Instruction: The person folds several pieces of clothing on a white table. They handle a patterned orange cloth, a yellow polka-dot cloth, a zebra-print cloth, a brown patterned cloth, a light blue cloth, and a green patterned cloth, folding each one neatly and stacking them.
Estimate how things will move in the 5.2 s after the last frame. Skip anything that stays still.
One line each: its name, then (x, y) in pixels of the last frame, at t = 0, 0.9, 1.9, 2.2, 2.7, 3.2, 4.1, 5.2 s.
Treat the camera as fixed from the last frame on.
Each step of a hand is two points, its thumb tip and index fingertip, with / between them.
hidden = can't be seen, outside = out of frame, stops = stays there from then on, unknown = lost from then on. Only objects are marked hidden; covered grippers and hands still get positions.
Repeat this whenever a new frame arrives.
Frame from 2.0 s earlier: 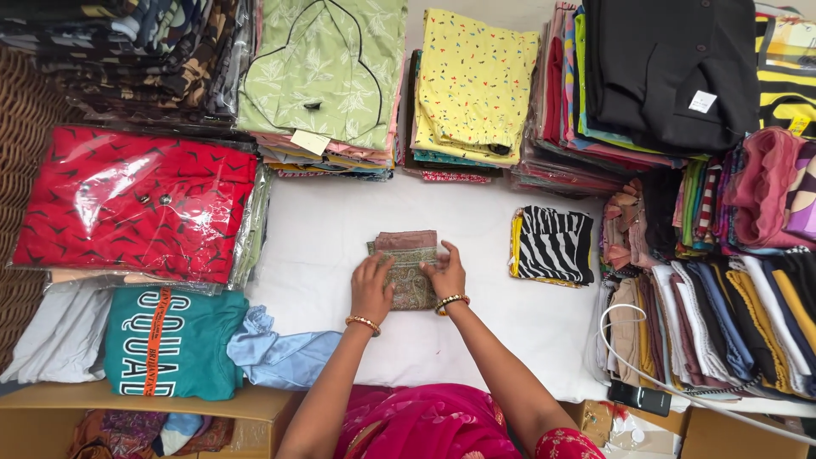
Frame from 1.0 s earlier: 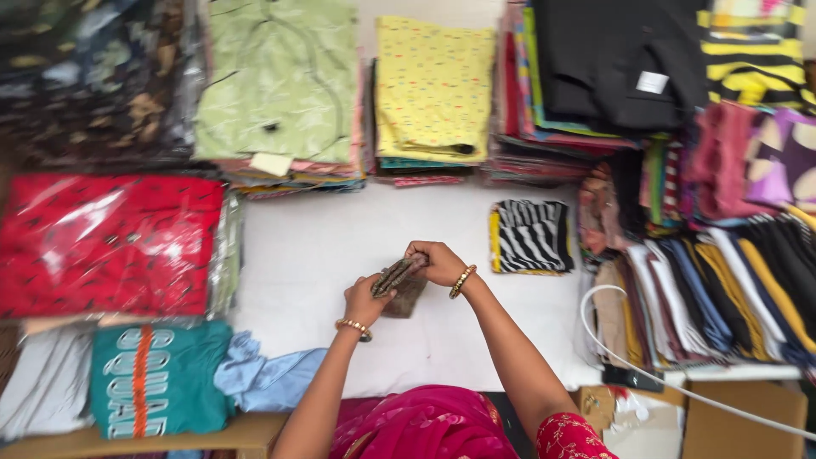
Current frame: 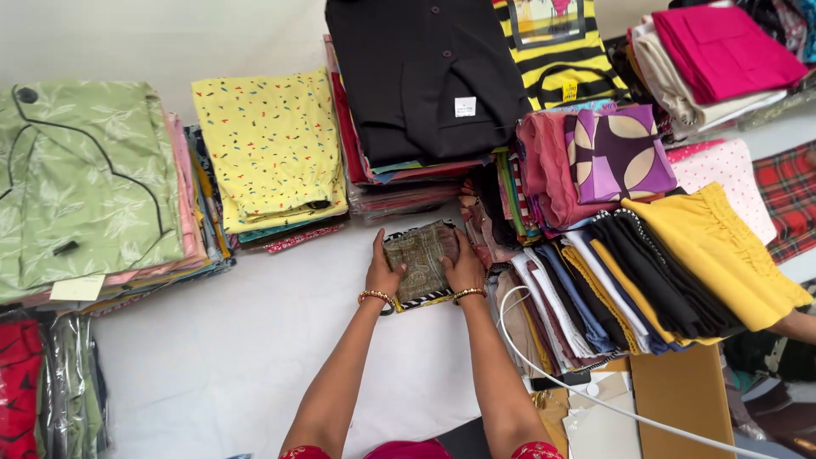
light blue satin cloth: outside outside outside (270, 408) (314, 394) (378, 365) (329, 381) (311, 361)
left hand: (402, 265)/(380, 228) (421, 297)/(409, 249) outside (237, 435)/(241, 423) outside (341, 415)/(331, 386) (270, 430)/(272, 425) (212, 380)/(211, 378)
right hand: (444, 257)/(457, 227) (414, 269)/(423, 240) (388, 331)/(395, 301) (321, 408)/(316, 363) (359, 370)/(357, 367) (345, 379)/(339, 380) (341, 418)/(330, 359) (375, 319)/(372, 311)

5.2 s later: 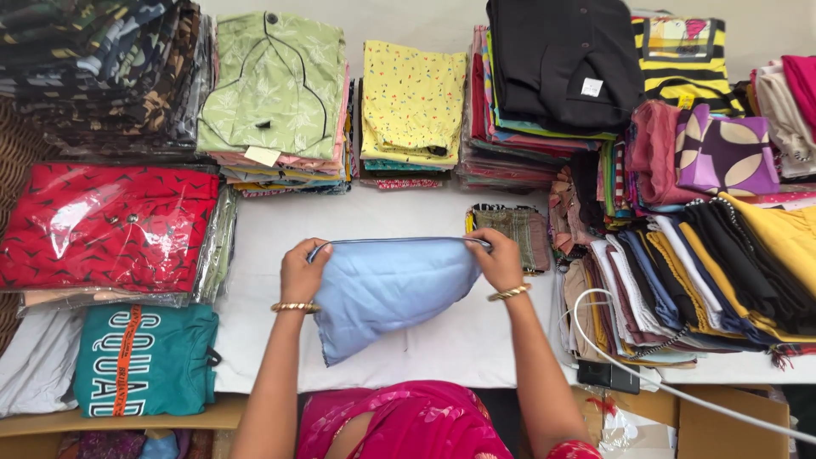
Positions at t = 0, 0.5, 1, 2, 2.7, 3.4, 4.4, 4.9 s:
light blue satin cloth: (389, 287) (400, 296) (400, 298) (401, 189) (383, 286) (385, 289) (415, 273) (499, 248)
left hand: (333, 251)/(330, 252) (397, 273)/(401, 270) (397, 272)/(404, 272) (354, 197)/(350, 190) (351, 346)/(357, 341) (355, 291)/(348, 292) (393, 278)/(385, 267) (480, 232)/(475, 224)
right hand: (467, 246)/(466, 241) (410, 272)/(415, 268) (409, 304)/(414, 273) (452, 194)/(452, 189) (428, 333)/(426, 329) (411, 277)/(415, 272) (441, 279)/(443, 269) (528, 231)/(541, 224)

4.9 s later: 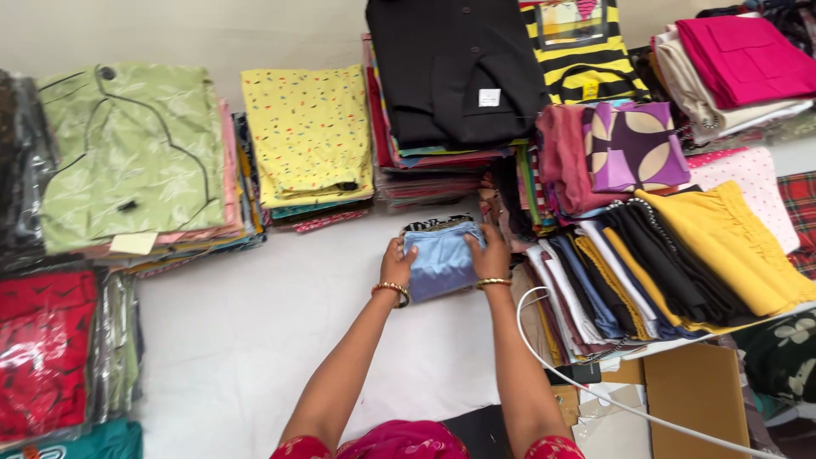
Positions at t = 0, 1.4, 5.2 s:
left hand: (418, 249)/(412, 240) (439, 284)/(430, 242) unknown
right hand: (466, 237)/(477, 227) (432, 261)/(442, 229) (339, 393)/(329, 359)

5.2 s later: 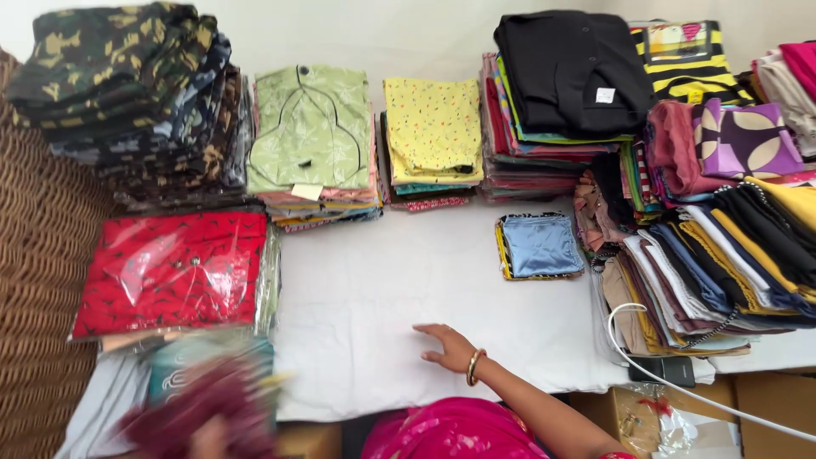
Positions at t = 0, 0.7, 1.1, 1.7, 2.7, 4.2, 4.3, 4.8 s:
green patterned cloth: hidden (440, 353) (448, 318) (434, 300) (429, 299) (416, 290) (406, 279) (377, 239)
maroon patterned and striped cloth bundle: hidden (303, 329) (295, 334) (292, 352) stops
right hand: (423, 356)/(415, 326) (468, 319)/(472, 301) (460, 303)/(454, 297) (447, 371)/(437, 357) (449, 309)/(459, 297) (468, 293)/(467, 286) (479, 275)/(473, 267) (504, 215)/(487, 197)

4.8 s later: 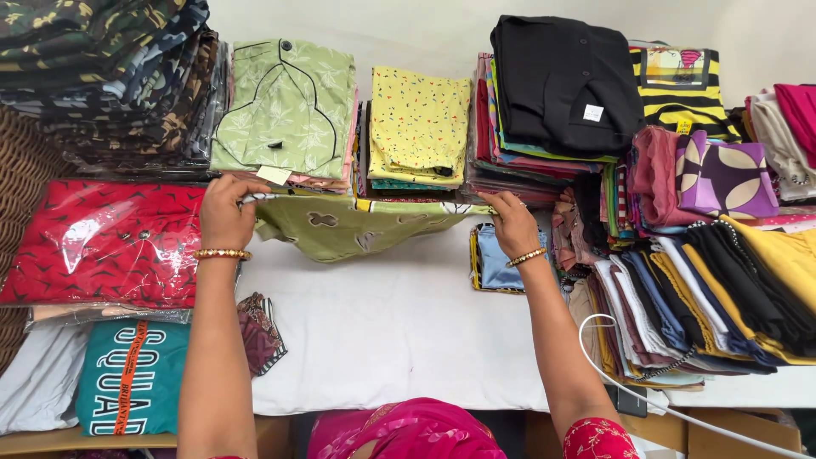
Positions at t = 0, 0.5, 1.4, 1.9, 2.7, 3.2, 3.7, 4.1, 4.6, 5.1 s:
green patterned cloth: (363, 223) (375, 263) (376, 291) (375, 291) (377, 298) (377, 292) (380, 290) (383, 237) (395, 273) (362, 279)
left hand: (253, 202)/(265, 190) (281, 308)/(282, 300) (288, 338)/(285, 306) (275, 339)/(277, 327) (268, 333)/(264, 328) (282, 288)/(278, 271) (292, 292)/(290, 276) (274, 266)/(275, 258) (291, 306)/(301, 304) (363, 268)/(378, 268)
right hand: (497, 216)/(482, 196) (489, 289)/(485, 282) (477, 339)/(481, 316) (482, 336)/(482, 322) (490, 308)/(494, 301) (471, 270)/(465, 256) (468, 271)/(464, 262) (497, 243)/(494, 235) (504, 284)/(496, 275) (404, 294)/(389, 287)

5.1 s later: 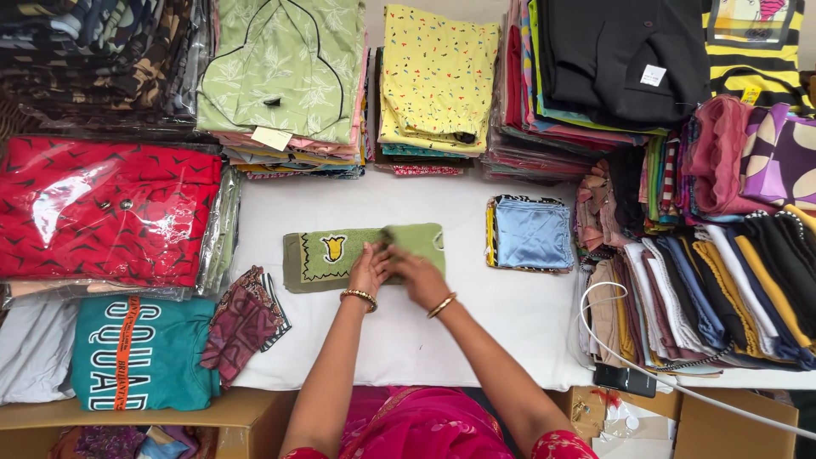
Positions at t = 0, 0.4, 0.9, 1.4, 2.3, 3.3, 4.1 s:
green patterned cloth: (367, 256) (369, 259) (366, 258) (386, 256) (403, 255) (398, 260) (439, 250)
left hand: (367, 243)/(383, 242) (378, 262)/(369, 240) (308, 267)/(272, 248) (350, 257)/(336, 239) (400, 266)/(406, 256) (385, 268)/(383, 249) (420, 265)/(422, 231)
right hand: (413, 275)/(396, 267) (420, 290)/(406, 270) (421, 295)/(412, 272) (418, 288)/(418, 263) (434, 260)/(440, 246) (418, 276)/(429, 239) (467, 271)/(470, 234)

